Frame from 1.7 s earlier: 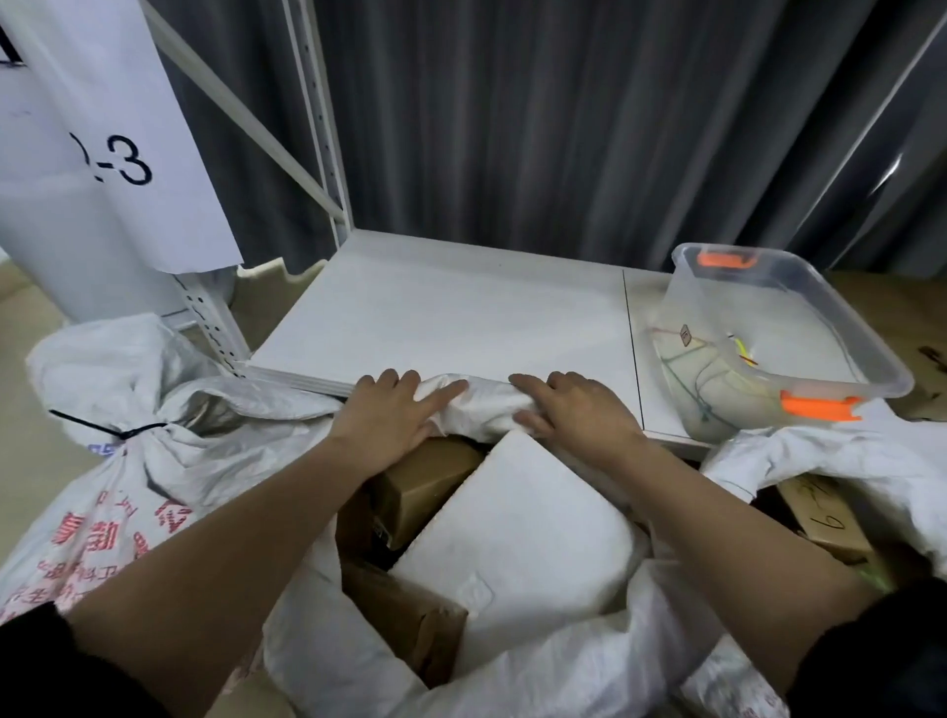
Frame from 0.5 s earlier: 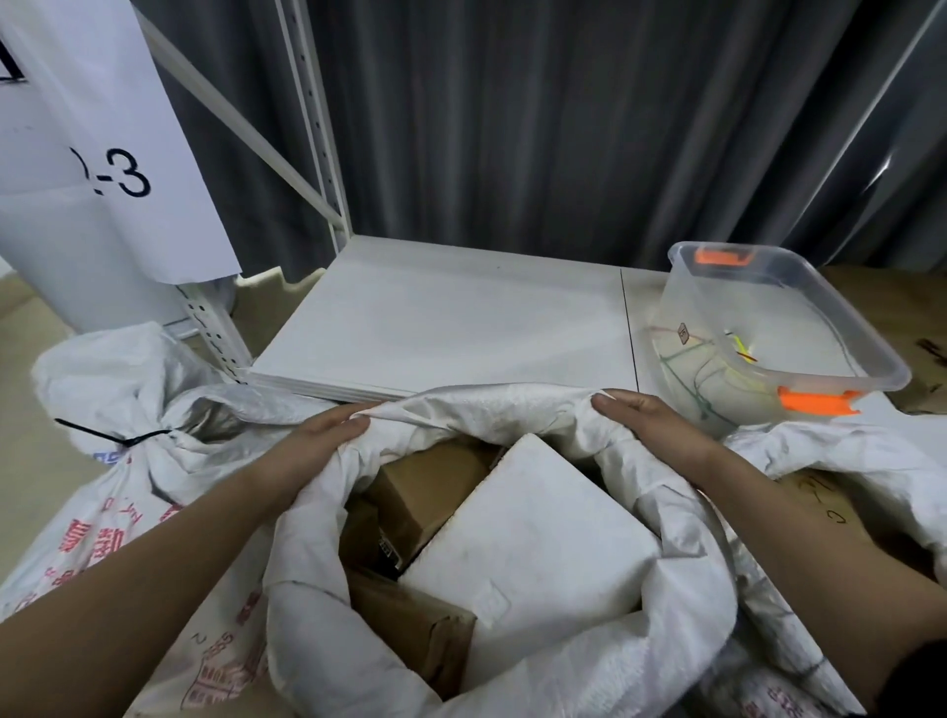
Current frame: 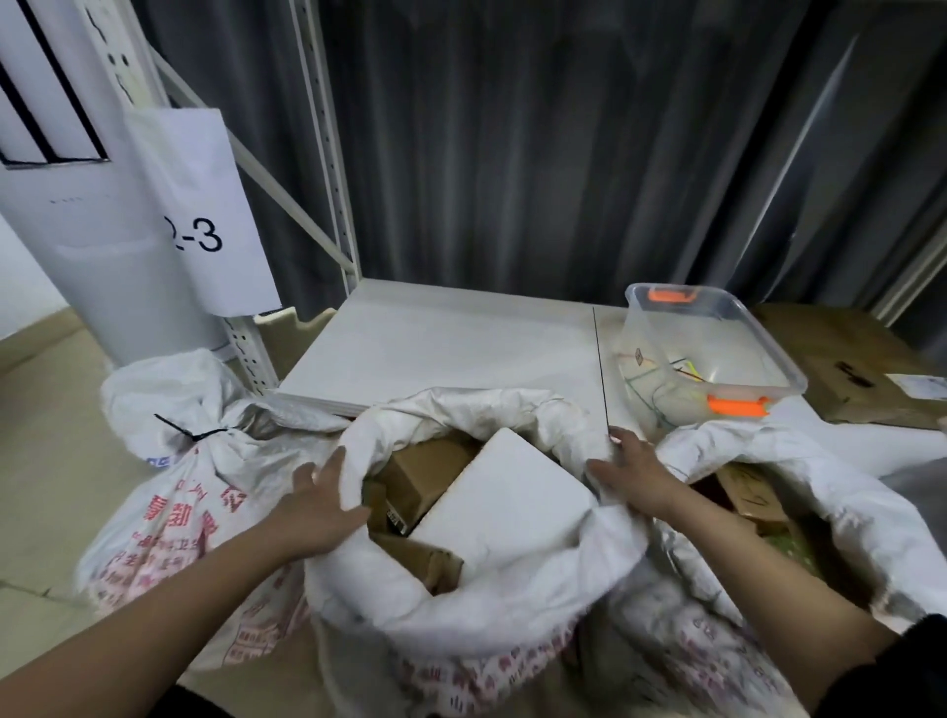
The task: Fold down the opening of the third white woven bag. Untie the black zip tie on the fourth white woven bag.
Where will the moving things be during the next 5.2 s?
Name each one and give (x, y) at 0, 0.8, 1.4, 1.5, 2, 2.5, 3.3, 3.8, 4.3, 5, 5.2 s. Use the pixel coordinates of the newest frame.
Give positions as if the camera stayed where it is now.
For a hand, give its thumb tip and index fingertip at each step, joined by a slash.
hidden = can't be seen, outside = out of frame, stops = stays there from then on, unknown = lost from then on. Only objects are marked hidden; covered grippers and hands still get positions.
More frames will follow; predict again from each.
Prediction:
white woven bag with foam box and parcels: (476, 555) (466, 549) (468, 557) (468, 567) (474, 526) stops
white woven bag with red and blue print: (207, 496) (207, 496) (207, 496) (207, 496) (207, 496) (207, 496) (214, 520) (185, 514) (169, 546) (149, 554) (146, 551)
black zip tie: (194, 435) (194, 435) (194, 435) (194, 435) hidden hidden (195, 435) (194, 453) (188, 498) (180, 504) (180, 503)
left hand: (368, 500)/(337, 441) (405, 563)/(343, 498) (385, 559)/(317, 518) (369, 544)/(322, 512) (316, 372)/(304, 368) (149, 435)/(130, 428) (197, 465)/(194, 446) (187, 439)/(211, 449) (172, 466)/(180, 489) (178, 477)/(183, 488) (174, 477)/(183, 493)
right hand: (583, 465)/(603, 437) (603, 515)/(608, 480) (624, 500)/(627, 489) (618, 479)/(626, 471) (584, 348)/(570, 358) (415, 399)/(425, 403) (216, 450)/(211, 414) (200, 453)/(201, 441) (181, 496)/(190, 487) (185, 502)/(182, 500) (182, 494)/(194, 494)

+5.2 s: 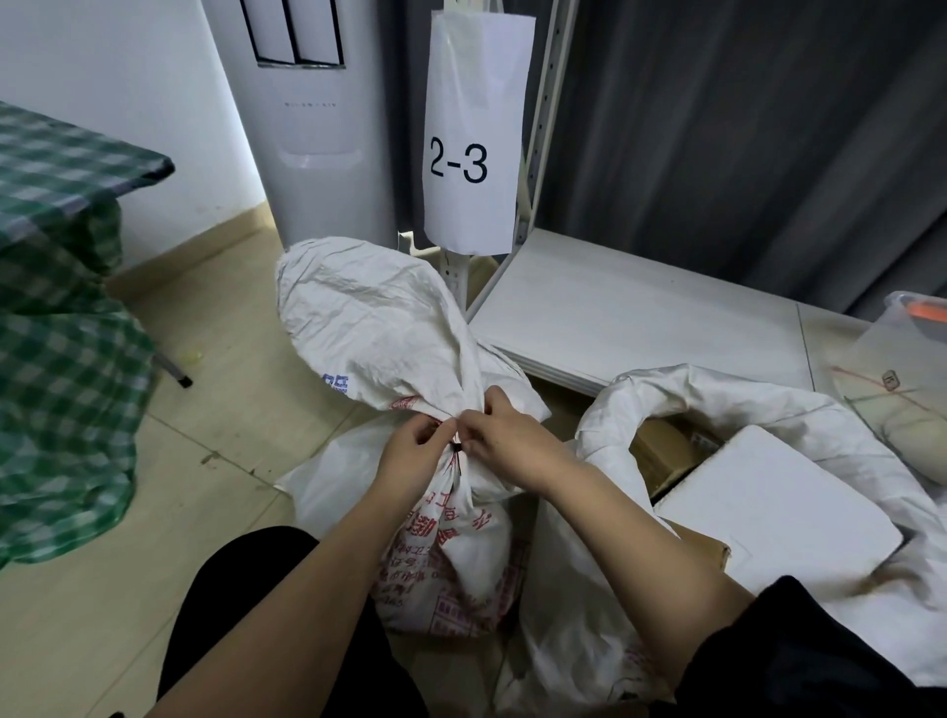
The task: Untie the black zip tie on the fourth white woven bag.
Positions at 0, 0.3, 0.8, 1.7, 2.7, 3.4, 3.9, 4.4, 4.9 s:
white woven bag with red and blue print: (447, 489) (449, 489) (450, 485) (452, 493) (621, 588) stops
black zip tie: (456, 444) (457, 444) (467, 434) (467, 432) (546, 305) outside outside outside hidden
left hand: (453, 417)/(458, 435) (452, 416)/(455, 436) (455, 446)/(453, 432) (459, 433)/(449, 439) (551, 311)/(585, 358) (922, 261)/outside outside/(945, 336) (875, 340)/(855, 355) (845, 298)/(813, 310)
right hand: (461, 437)/(465, 438) (466, 442)/(466, 444) (471, 433)/(467, 431) (470, 433)/(467, 432) (556, 327)/(558, 331) (935, 344)/(918, 366) outside outside outside

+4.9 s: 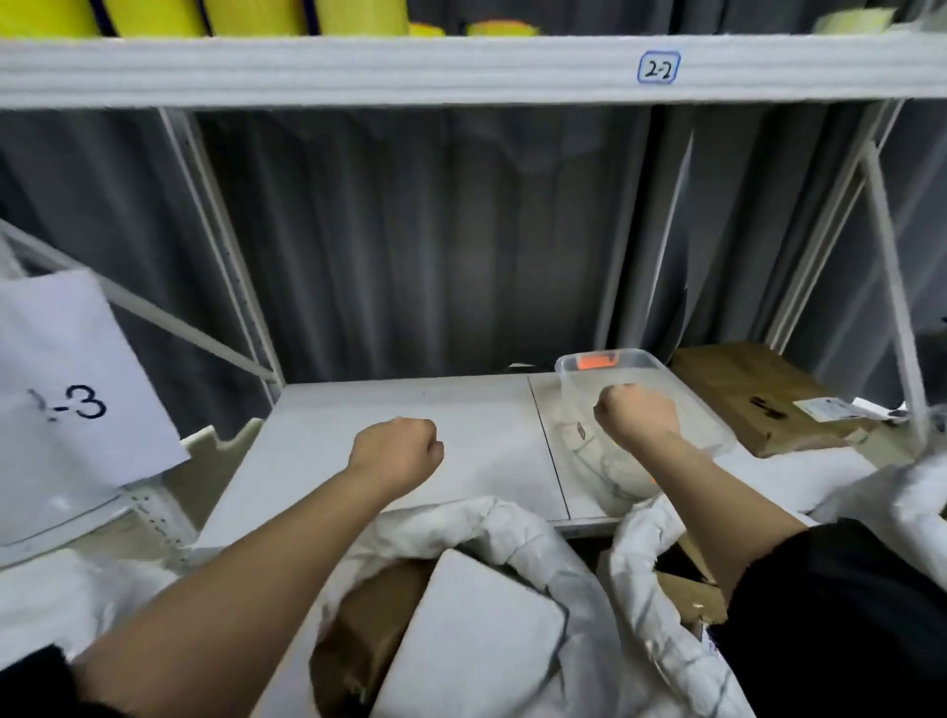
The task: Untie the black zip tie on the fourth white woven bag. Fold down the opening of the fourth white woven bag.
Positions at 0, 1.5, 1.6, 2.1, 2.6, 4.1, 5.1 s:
white woven bag with red and blue print: (67, 607) outside outside outside outside outside outside
left hand: (429, 430)/(422, 442) outside outside outside outside outside outside
right hand: (618, 405)/(614, 418) outside/(64, 534) outside/(83, 515) outside outside (60, 93)/(19, 87) outside

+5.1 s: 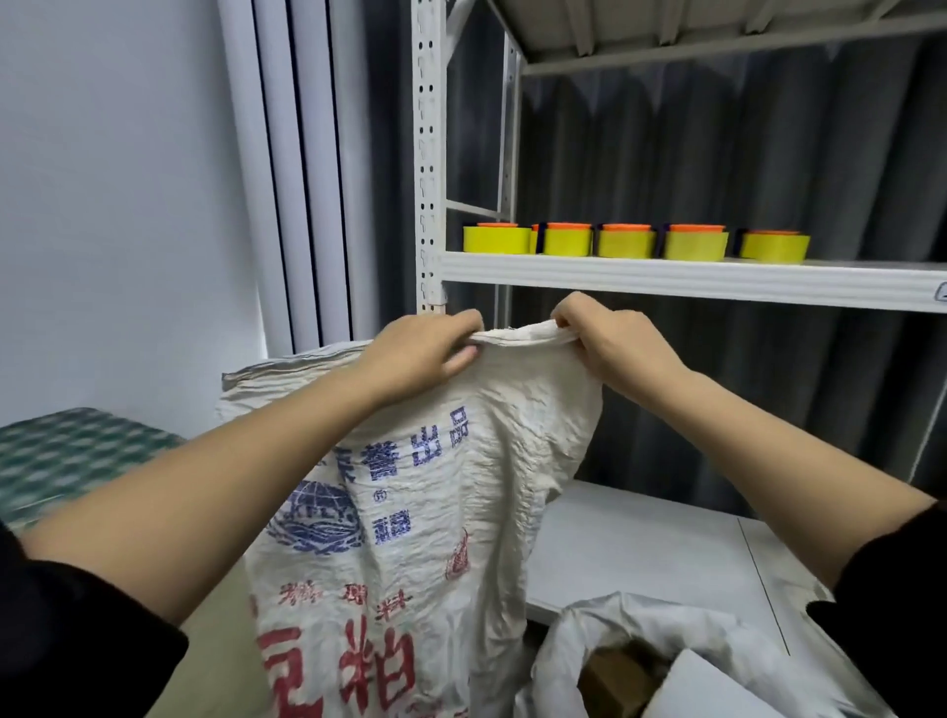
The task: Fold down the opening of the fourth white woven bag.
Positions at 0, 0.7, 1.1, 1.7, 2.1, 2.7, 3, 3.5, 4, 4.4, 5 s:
white woven bag with red and blue print: (400, 548) (409, 547) (408, 542) (405, 552) (404, 559) (413, 571) (412, 578) (414, 586) (422, 583) (431, 585) (448, 587)
left hand: (482, 344)/(469, 337) (466, 344)/(451, 338) (455, 347)/(457, 330) (458, 351)/(465, 351) (478, 381)/(458, 392) (487, 380)/(462, 398) (468, 401)/(456, 390) (456, 428)/(442, 428) (428, 400)/(444, 391) (432, 409)/(422, 403) (417, 438)/(407, 415)
right hand: (580, 341)/(567, 324) (567, 379)/(563, 347) (525, 374)/(514, 376) (505, 364)/(490, 373) (552, 380)/(526, 358) (549, 395)/(514, 368) (513, 405)/(502, 384) (544, 407)/(524, 393) (469, 410)/(477, 410) (490, 420)/(483, 403) (508, 426)/(498, 415)

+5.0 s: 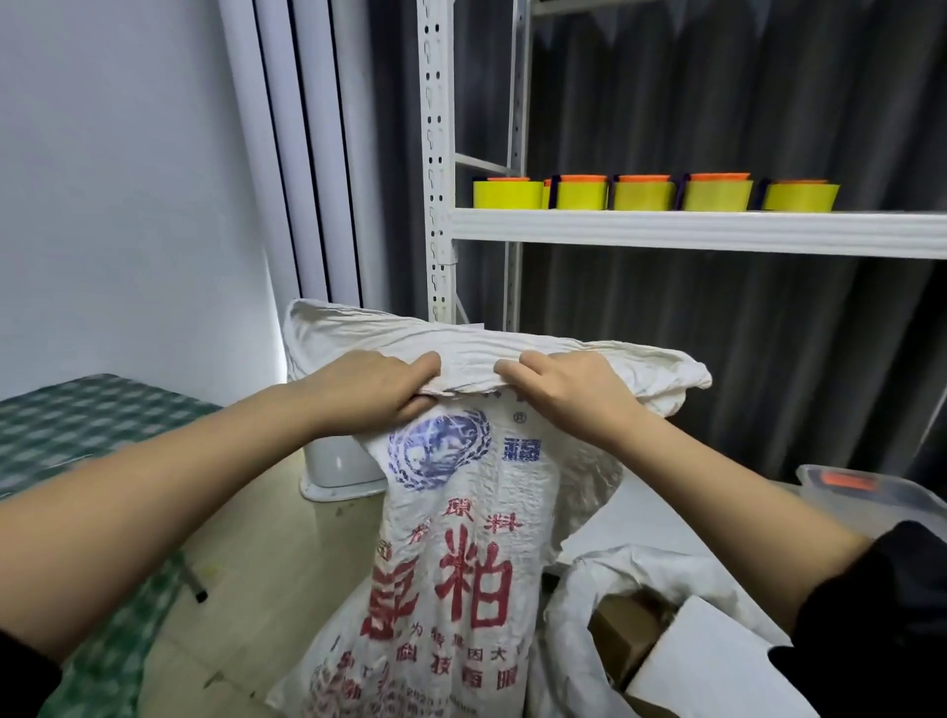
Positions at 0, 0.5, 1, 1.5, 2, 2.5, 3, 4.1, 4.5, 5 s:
white woven bag with red and blue print: (466, 533) (465, 530) (457, 523) (453, 519) (457, 522) (453, 524) (458, 524) (454, 572) (455, 574) (457, 589)
left hand: (433, 393)/(422, 369) (434, 396)/(410, 389) (378, 350)/(410, 334) (430, 375)/(413, 361) (374, 347)/(413, 321) (409, 372)/(399, 368) (347, 377)/(346, 349) (387, 411)/(393, 405) (372, 407)/(380, 394) (381, 403)/(385, 416)
right hand: (524, 380)/(513, 369) (471, 381)/(480, 371) (481, 384)/(480, 370) (499, 377)/(494, 365) (494, 385)/(499, 377) (478, 399)/(467, 370) (444, 382)/(440, 382) (407, 358)/(418, 374) (404, 369)/(392, 364) (405, 390)/(402, 402)

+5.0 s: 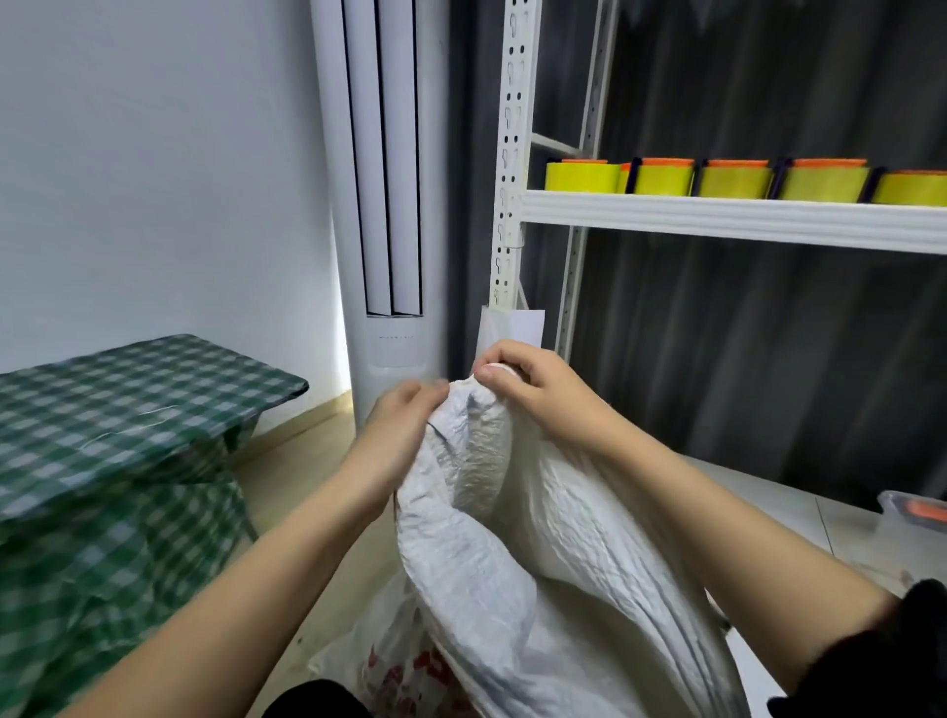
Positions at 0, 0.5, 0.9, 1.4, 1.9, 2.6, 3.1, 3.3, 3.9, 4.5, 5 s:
white woven bag with red and blue print: (518, 570) (509, 578) (498, 576) (508, 589) (504, 591) (500, 579) (495, 580) (502, 581) (492, 575) (496, 575) (510, 572)
left hand: (453, 379)/(454, 392) (436, 392)/(445, 414) (460, 368)/(439, 363) (463, 395)/(450, 388) (469, 393)/(441, 400) (496, 357)/(475, 386) (523, 401)/(495, 387) (510, 366)/(485, 372) (506, 360)/(492, 365) (543, 374)/(519, 381) (581, 406)/(567, 382)
right hand: (477, 369)/(474, 379) (490, 383)/(491, 384) (472, 393)/(480, 354) (501, 398)/(499, 404) (517, 425)/(522, 390) (511, 403)/(527, 347) (534, 375)/(517, 387) (540, 390)/(554, 380) (546, 399)/(559, 367) (570, 391)/(570, 381) (582, 390)/(567, 390)

